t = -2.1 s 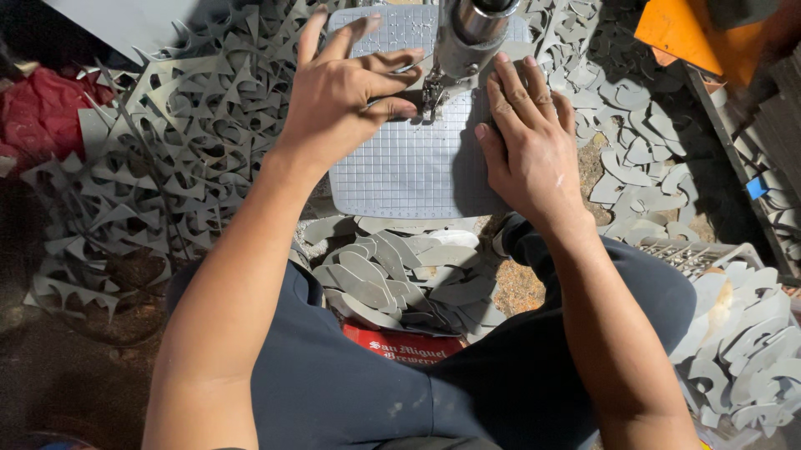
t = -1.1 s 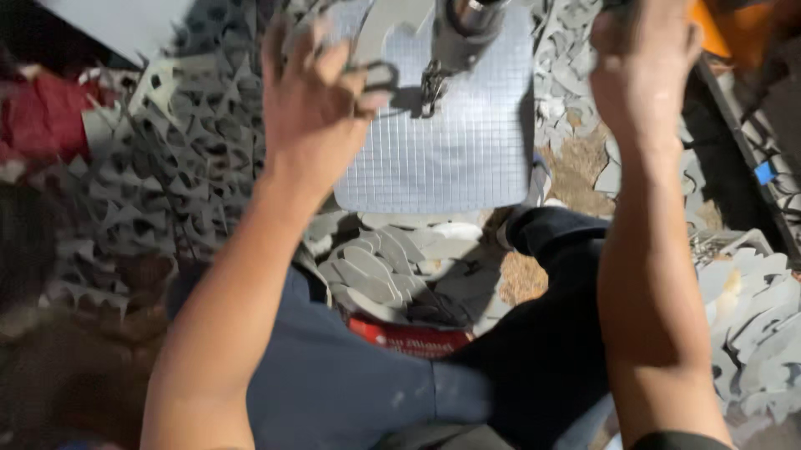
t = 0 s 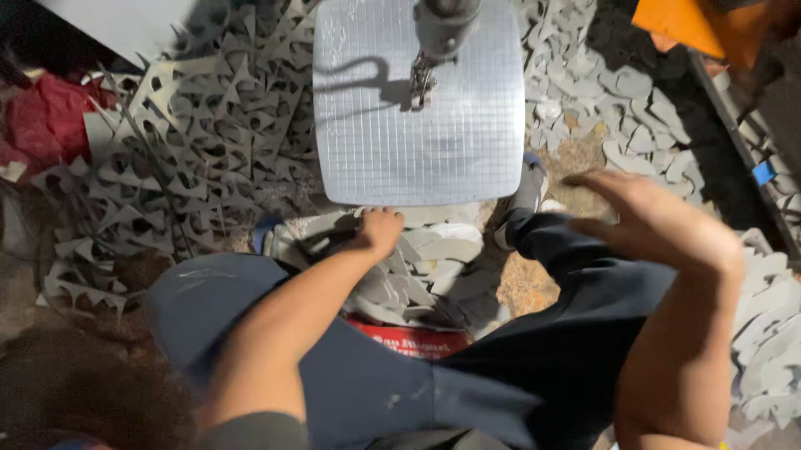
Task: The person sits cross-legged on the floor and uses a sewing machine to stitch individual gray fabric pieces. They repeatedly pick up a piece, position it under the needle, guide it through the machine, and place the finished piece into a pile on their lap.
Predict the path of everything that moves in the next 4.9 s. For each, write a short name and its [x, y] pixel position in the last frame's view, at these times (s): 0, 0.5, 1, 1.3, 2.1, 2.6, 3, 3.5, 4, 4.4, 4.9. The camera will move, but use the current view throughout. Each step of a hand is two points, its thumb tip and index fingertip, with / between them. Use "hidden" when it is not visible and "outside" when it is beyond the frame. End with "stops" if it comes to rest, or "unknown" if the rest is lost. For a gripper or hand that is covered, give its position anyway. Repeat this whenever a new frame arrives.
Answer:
curved gray fabric piece: hidden hidden [437, 196] [439, 176] [439, 153] [437, 141] [437, 130] [437, 125] [438, 120] stops
left hand: [395, 228]/[400, 205] [411, 211]/[426, 198] [416, 176]/[408, 140] [393, 177]/[382, 142] [389, 161]/[378, 148] [393, 157]/[383, 141] [395, 154]/[382, 137] [393, 148]/[381, 133] [392, 138]/[380, 126] [386, 127]/[379, 120] [380, 110]/[377, 93]
right hand: [575, 228]/[574, 177] [566, 209]/[564, 164] [487, 202]/[470, 181] [483, 176]/[479, 151] [469, 178]/[488, 132] [470, 162]/[493, 105] [465, 144]/[487, 84] [463, 139]/[484, 79] [459, 135]/[485, 74] [455, 135]/[490, 82] [456, 144]/[489, 87]

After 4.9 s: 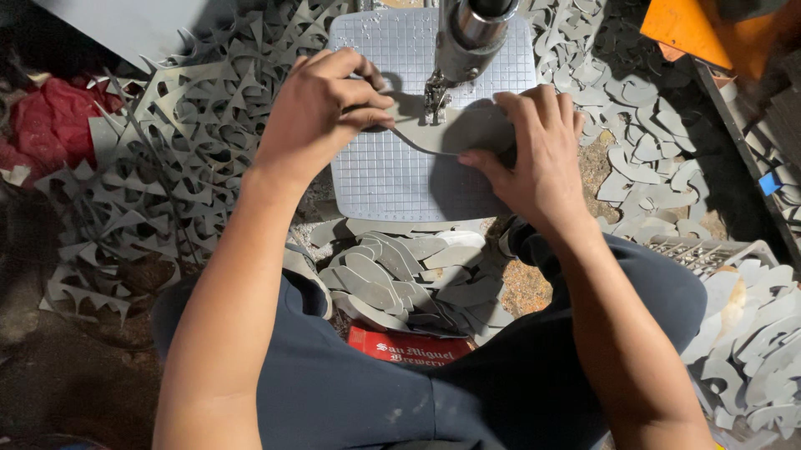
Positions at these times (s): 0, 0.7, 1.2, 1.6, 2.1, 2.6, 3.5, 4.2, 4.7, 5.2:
curved gray fabric piece: [451, 131] [446, 131] [441, 129] [438, 125] [439, 121] [441, 116] [439, 106] [436, 104] [435, 97] [438, 96]
left hand: [390, 122]/[388, 105] [394, 99]/[393, 87] [445, 155]/[384, 94] [448, 156]/[392, 78] [441, 153]/[406, 70] [431, 149]/[417, 62] [428, 149]/[409, 115] [421, 137]/[414, 109] [430, 151]/[411, 93] [432, 162]/[406, 107]
right hand: [465, 156]/[500, 101] [470, 160]/[494, 112] [459, 165]/[493, 125] [458, 179]/[487, 132] [454, 182]/[481, 139] [439, 178]/[474, 147] [435, 176]/[467, 133] [443, 164]/[455, 114] [438, 156]/[456, 107] [462, 136]/[456, 103]

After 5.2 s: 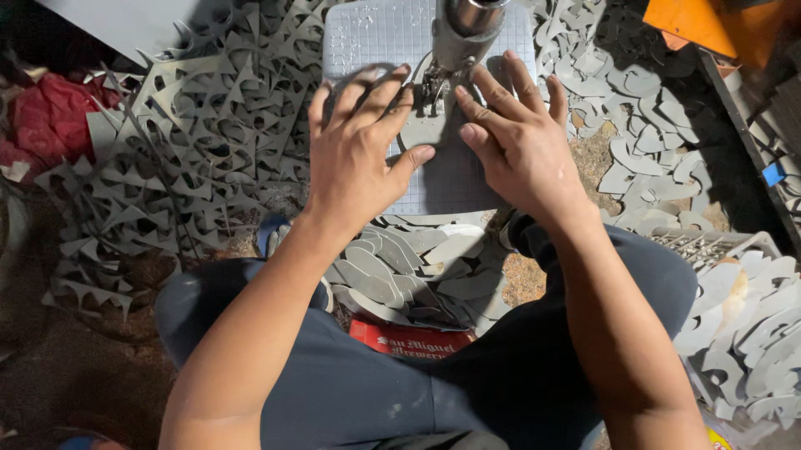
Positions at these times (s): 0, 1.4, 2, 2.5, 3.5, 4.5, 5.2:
curved gray fabric piece: [437, 87] [447, 77] [450, 74] [456, 68] outside [629, 140] hidden
left hand: [431, 154]/[405, 99] [424, 128]/[414, 94] [420, 114]/[415, 91] [419, 111]/[417, 86] [394, 67]/[382, 44] [294, 229]/[280, 211] [356, 206]/[367, 190]
right hand: [461, 129]/[455, 94] [465, 133]/[462, 90] [464, 130]/[464, 84] [465, 126]/[465, 82] [495, 111]/[499, 61] [652, 215]/[667, 151] [575, 208]/[588, 140]

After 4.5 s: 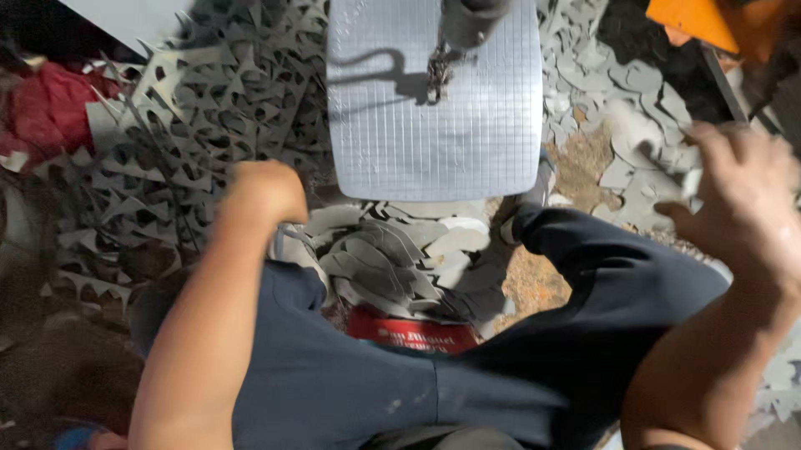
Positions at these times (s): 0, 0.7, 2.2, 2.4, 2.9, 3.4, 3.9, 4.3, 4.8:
curved gray fabric piece: hidden hidden [467, 197] [453, 166] [459, 153] [452, 150] [449, 138] stops
left hand: [296, 220]/[282, 202] [358, 198]/[369, 183] [413, 189]/[402, 188] [396, 155]/[387, 156] [393, 157]/[404, 144] [433, 178]/[408, 133] [428, 157]/[416, 120] [429, 156]/[415, 121] [427, 151]/[415, 119]
right hand: [654, 208]/[671, 143] [578, 200]/[592, 133] [529, 204]/[510, 191] [501, 177]/[497, 173] [520, 167]/[514, 155] [489, 188]/[481, 140] [490, 181]/[479, 137] stops

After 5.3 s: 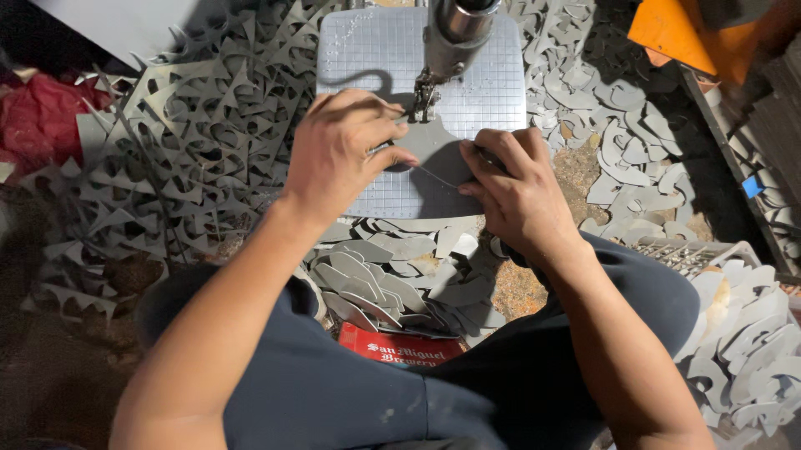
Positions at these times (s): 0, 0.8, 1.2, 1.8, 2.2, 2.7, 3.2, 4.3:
curved gray fabric piece: [433, 150] [433, 146] [432, 142] [431, 136] [431, 132] stops
left hand: [415, 160]/[402, 130] [409, 149]/[402, 119] [408, 145]/[398, 112] [407, 141]/[399, 95] [408, 128]/[401, 87] [407, 115]/[410, 74] [412, 100]/[418, 56] [437, 183]/[398, 73]
right hand: [469, 190]/[463, 146] [460, 183]/[462, 143] [451, 181]/[454, 152] [445, 176]/[447, 148] [439, 174]/[447, 141] [430, 168]/[453, 143] [426, 161]/[457, 139] [447, 204]/[451, 141]

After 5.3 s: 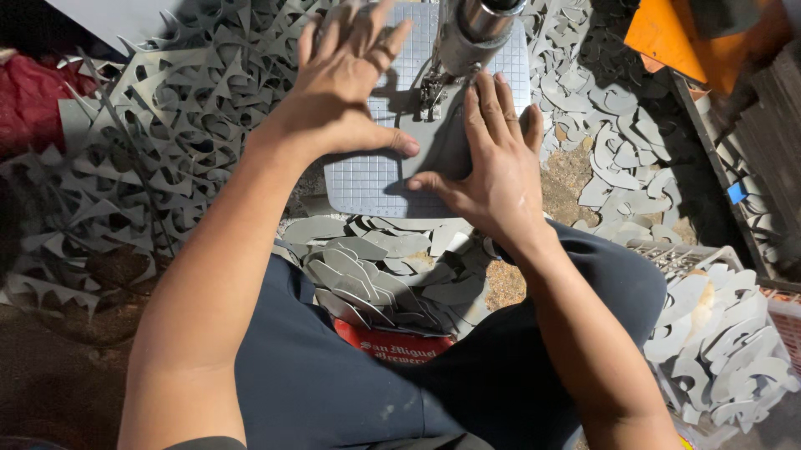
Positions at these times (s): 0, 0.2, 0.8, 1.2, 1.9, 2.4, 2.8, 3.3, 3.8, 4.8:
curved gray fabric piece: [437, 124] [438, 123] [437, 124] [427, 117] [435, 100] [438, 96] [442, 92] [404, 27] [380, 220] hidden
left hand: [413, 160]/[402, 16] [410, 148]/[391, 13] [416, 140]/[398, 89] [424, 165]/[396, 107] [407, 137]/[397, 95] [399, 105]/[392, 75] [416, 78]/[409, 33] [396, 41]/outside [317, 209]/[306, 198] [321, 207]/[319, 208]
right hand: [408, 190]/[475, 86] [400, 181]/[476, 84] [397, 169]/[480, 89] [448, 195]/[480, 96] [459, 187]/[480, 118] [449, 210]/[467, 138] [431, 212]/[459, 139] [498, 174]/[510, 96] [499, 214]/[491, 178] [640, 154]/[656, 124]

